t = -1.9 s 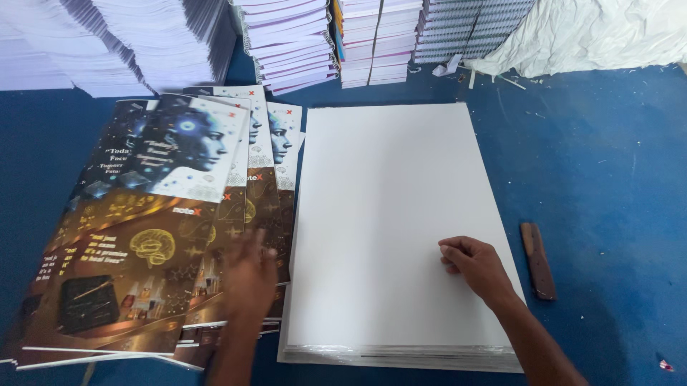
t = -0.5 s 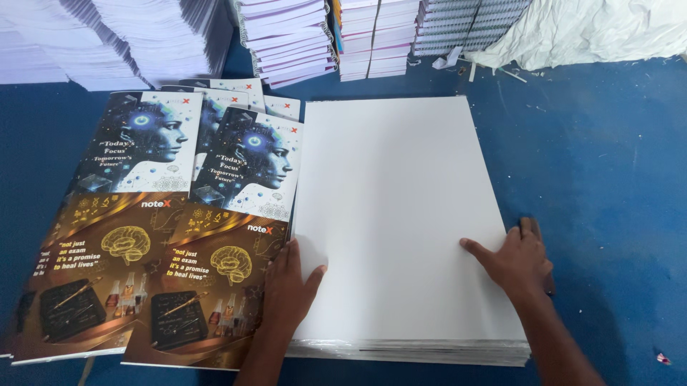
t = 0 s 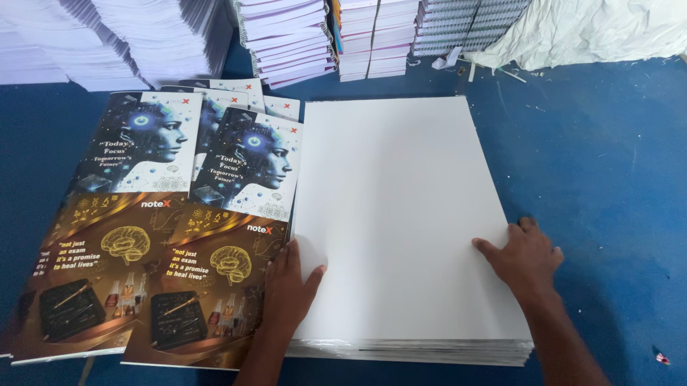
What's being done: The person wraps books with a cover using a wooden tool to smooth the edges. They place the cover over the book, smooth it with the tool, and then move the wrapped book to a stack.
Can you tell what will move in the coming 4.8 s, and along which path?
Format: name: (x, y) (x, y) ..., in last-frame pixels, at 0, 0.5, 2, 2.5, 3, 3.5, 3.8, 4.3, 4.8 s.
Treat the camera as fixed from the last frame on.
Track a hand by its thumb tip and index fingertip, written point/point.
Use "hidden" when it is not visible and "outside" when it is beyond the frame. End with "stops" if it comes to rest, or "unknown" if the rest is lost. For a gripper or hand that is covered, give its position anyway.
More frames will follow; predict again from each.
left hand: (323, 267)/(291, 239) (322, 268)/(289, 240) (311, 260)/(290, 244) (394, 325)/(373, 276) (411, 351)/(406, 306) (413, 347)/(404, 306) (416, 346)/(409, 302) (449, 351)/(433, 306) (472, 341)/(461, 303)
right hand: (474, 246)/(512, 233) (494, 230)/(507, 206) (502, 232)/(509, 216) (503, 232)/(507, 219) (504, 228)/(510, 225) (495, 238)/(513, 251) (494, 247)/(506, 253) (492, 250)/(502, 256) (492, 253)/(503, 256)

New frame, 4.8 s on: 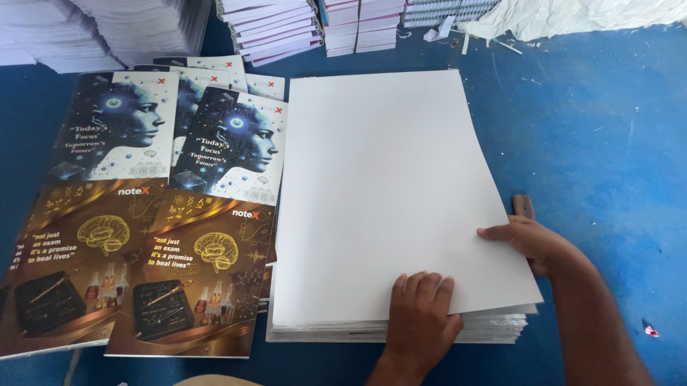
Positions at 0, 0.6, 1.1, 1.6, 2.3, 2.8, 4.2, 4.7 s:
left hand: (460, 318)/(449, 280) (442, 310)/(449, 284) (449, 312)/(454, 278) (438, 314)/(454, 272) (460, 326)/(452, 292) (473, 324)/(476, 323) (421, 309)/(437, 301) (425, 311)/(438, 304)

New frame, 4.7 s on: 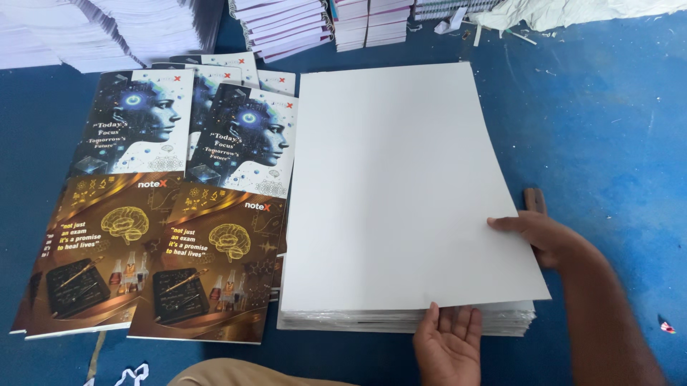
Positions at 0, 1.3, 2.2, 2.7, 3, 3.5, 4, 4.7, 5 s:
left hand: (430, 305)/(444, 298) (300, 223)/(293, 234) (301, 213)/(291, 209) (304, 224)/(282, 207) (309, 231)/(283, 215) (358, 244)/(348, 226) (482, 319)/(494, 316) (435, 290)/(455, 288) (437, 293)/(454, 286)

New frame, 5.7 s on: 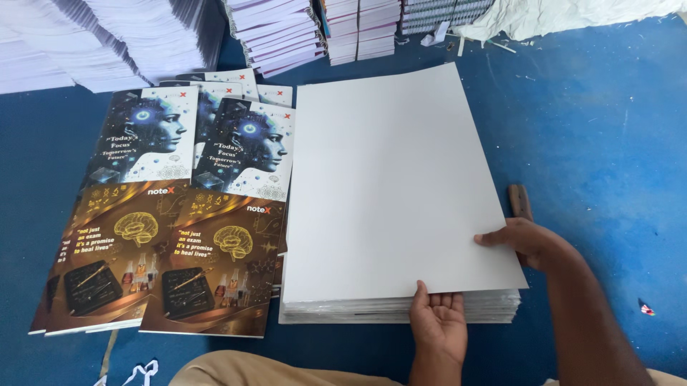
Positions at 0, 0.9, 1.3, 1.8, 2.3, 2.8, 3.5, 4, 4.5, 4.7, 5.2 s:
white sheet set with glossy printed cover: (391, 179) (386, 181) (386, 181) (388, 180) (391, 177) (388, 178) (399, 182) (387, 185) (396, 182) (399, 182) (406, 184)
left hand: (418, 284)/(432, 274) (402, 287)/(422, 276) (405, 284)/(418, 275) (395, 281)/(410, 272) (372, 283)/(395, 271) (369, 283)/(385, 271) (306, 288)/(317, 276) (295, 276)/(288, 268) (310, 283)/(297, 262) (313, 282)/(297, 258) (320, 272)/(321, 266)
right hand: (477, 237)/(487, 237) (469, 251)/(489, 253) (471, 249)/(494, 247) (476, 246)/(485, 251) (483, 234)/(492, 240) (477, 241)/(487, 249) (491, 240)/(500, 244) (474, 249)/(493, 251) (483, 216)/(494, 223) (491, 212)/(498, 212) (505, 210)/(520, 203)

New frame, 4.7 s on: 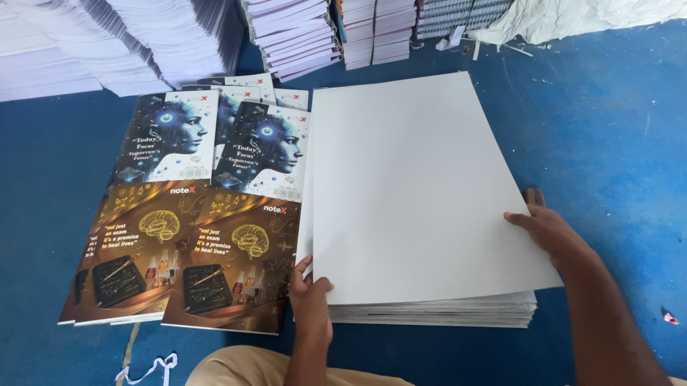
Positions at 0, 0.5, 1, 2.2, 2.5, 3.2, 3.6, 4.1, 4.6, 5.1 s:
white sheet set with glossy printed cover: (414, 184) (421, 187) (422, 188) (446, 185) (453, 183) (451, 182) (453, 179) (459, 181) (455, 179) (452, 180)
left hand: (328, 281)/(313, 257) (335, 271)/(337, 266) (335, 272)/(335, 266) (347, 239)/(340, 227) (355, 236)/(349, 224) (358, 232)/(353, 222) (359, 230)/(356, 218) (368, 232)/(365, 220) (363, 233)/(359, 219) (362, 235)/(360, 221)
right hand: (507, 216)/(514, 217) (521, 215)/(537, 208) (527, 216)/(534, 214) (556, 190)/(565, 188) (557, 186)/(565, 181) (515, 174)/(523, 174) (515, 172)/(526, 169) (501, 176)/(514, 168) (473, 187)/(498, 160) (478, 182)/(470, 170)

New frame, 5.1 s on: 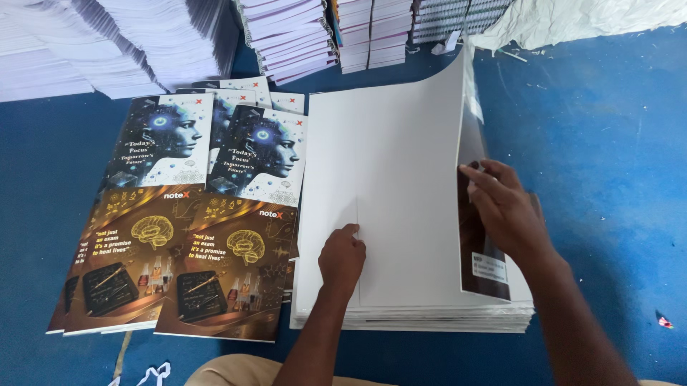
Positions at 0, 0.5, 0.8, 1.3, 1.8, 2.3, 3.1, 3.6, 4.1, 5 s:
white sheet set with glossy printed cover: (451, 188) (449, 188) (449, 188) (446, 189) (438, 188) (422, 188) (407, 188) (408, 182) (406, 184) (403, 187)
left hand: (359, 243)/(357, 228) (358, 247)/(355, 224) (357, 247)/(356, 219) (357, 246)/(356, 221) (366, 233)/(356, 222) (372, 222)/(354, 223) (380, 236)/(348, 219) (382, 236)/(350, 217) (379, 236)/(353, 216) (366, 230)/(348, 213)
right hand: (477, 191)/(469, 178) (466, 201)/(453, 182) (463, 205)/(466, 176) (441, 215)/(475, 165) (419, 219)/(445, 167) (399, 226)/(422, 176) (381, 217)/(399, 181) (421, 183)/(431, 165) (421, 187)/(433, 157) (415, 193)/(431, 161)

